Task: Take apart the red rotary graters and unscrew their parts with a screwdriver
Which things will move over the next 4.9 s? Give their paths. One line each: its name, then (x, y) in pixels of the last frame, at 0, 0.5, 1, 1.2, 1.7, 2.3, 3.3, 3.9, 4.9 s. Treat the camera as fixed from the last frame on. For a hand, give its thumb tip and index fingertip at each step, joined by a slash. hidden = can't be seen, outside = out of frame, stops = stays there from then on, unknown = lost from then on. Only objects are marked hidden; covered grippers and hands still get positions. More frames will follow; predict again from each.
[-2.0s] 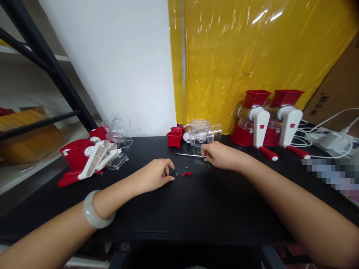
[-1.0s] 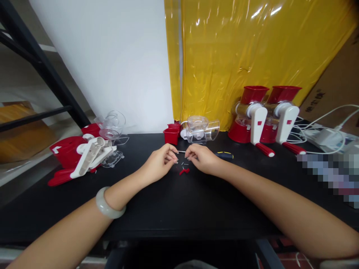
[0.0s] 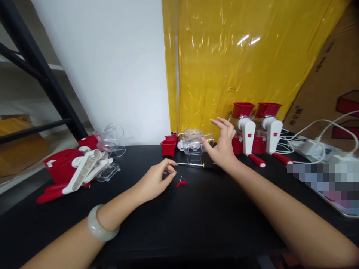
black and yellow screwdriver: (201, 165) (201, 165) (200, 165) (200, 165) (199, 165) (207, 148) (211, 153) (211, 153) (214, 150)
clear plastic grater housing: (197, 143) (197, 141) (180, 153) (174, 159) (160, 152) (148, 145) (158, 155) stops
left hand: (174, 173)/(177, 166) (170, 169)/(173, 163) (173, 173)/(158, 142) (171, 172)/(159, 147) (163, 162)/(152, 135) (152, 152)/(139, 134) (161, 165)/(155, 142) (162, 168)/(157, 144) (164, 167)/(158, 144)
right hand: (203, 139)/(211, 123) (198, 151)/(208, 132) (186, 170)/(196, 141) (182, 173)/(191, 140) (207, 169)/(208, 162) (215, 154)/(218, 151) (220, 152)/(224, 153) (220, 154)/(224, 150) (231, 134)/(232, 143)

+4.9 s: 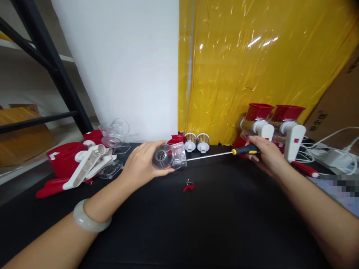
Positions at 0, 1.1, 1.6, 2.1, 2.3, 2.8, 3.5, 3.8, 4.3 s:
black and yellow screwdriver: (228, 153) (229, 148) (228, 147) (226, 147) (225, 147) (224, 147) (220, 147) (223, 146) (224, 148)
right hand: (248, 136)/(247, 146) (254, 135)/(253, 142) (252, 137)/(254, 142) unknown

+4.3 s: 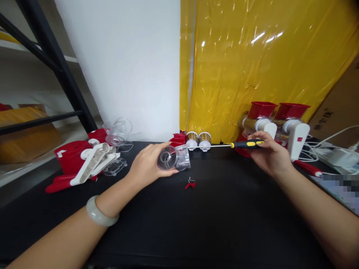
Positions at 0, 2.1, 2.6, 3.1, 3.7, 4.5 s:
right hand: (258, 141)/(259, 136) (240, 139)/(243, 145) (242, 139)/(244, 145) (242, 139)/(243, 145) (242, 139)/(244, 144) (249, 141)/(250, 141)

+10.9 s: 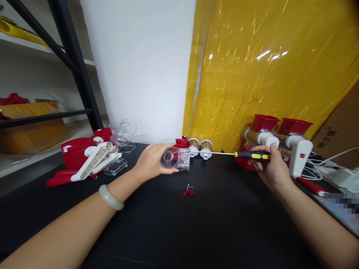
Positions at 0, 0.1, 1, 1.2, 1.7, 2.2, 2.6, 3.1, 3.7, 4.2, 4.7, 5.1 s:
black and yellow screwdriver: (229, 154) (229, 154) (230, 153) (229, 154) (229, 151) (229, 150) (229, 151) (223, 153) (222, 162) (233, 163) (225, 163) (223, 162)
clear plastic grater housing: (175, 158) (175, 158) (176, 158) (175, 158) (177, 157) (182, 158) (180, 157) (169, 154) (170, 151) (172, 148) (169, 148) (168, 148)
left hand: (177, 169)/(175, 146) (177, 170)/(174, 146) (177, 169)/(176, 146) (177, 170)/(175, 146) (178, 165)/(177, 142) (181, 167)/(181, 143) (192, 164)/(178, 146) (181, 164)/(174, 144) (177, 162)/(178, 143) (176, 162)/(182, 144) (179, 160)/(179, 141) (179, 160)/(178, 141)

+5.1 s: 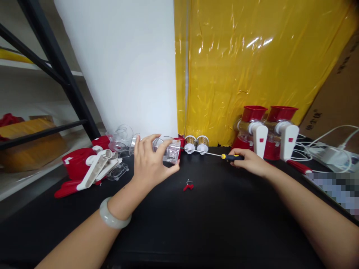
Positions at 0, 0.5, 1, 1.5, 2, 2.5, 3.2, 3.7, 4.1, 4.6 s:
black and yellow screwdriver: (218, 155) (216, 155) (214, 153) (215, 151) (215, 147) (217, 146) (216, 146) (216, 148) (225, 145) (232, 151)
left hand: (175, 159)/(172, 141) (175, 160)/(172, 142) (175, 157)/(168, 140) (176, 158)/(170, 141) (175, 156)/(168, 140) (174, 157)/(168, 140) (175, 158)/(170, 141) (174, 158)/(170, 141) (175, 159)/(172, 142) (170, 165)/(185, 156)
right hand: (232, 164)/(230, 162) (231, 164)/(229, 161) (228, 159)/(227, 154) (235, 140)/(230, 149) (239, 143)/(236, 141) (239, 144)/(242, 137) (245, 139)/(239, 143) (245, 137)/(237, 145) (244, 139)/(248, 139) (250, 135)/(256, 138)

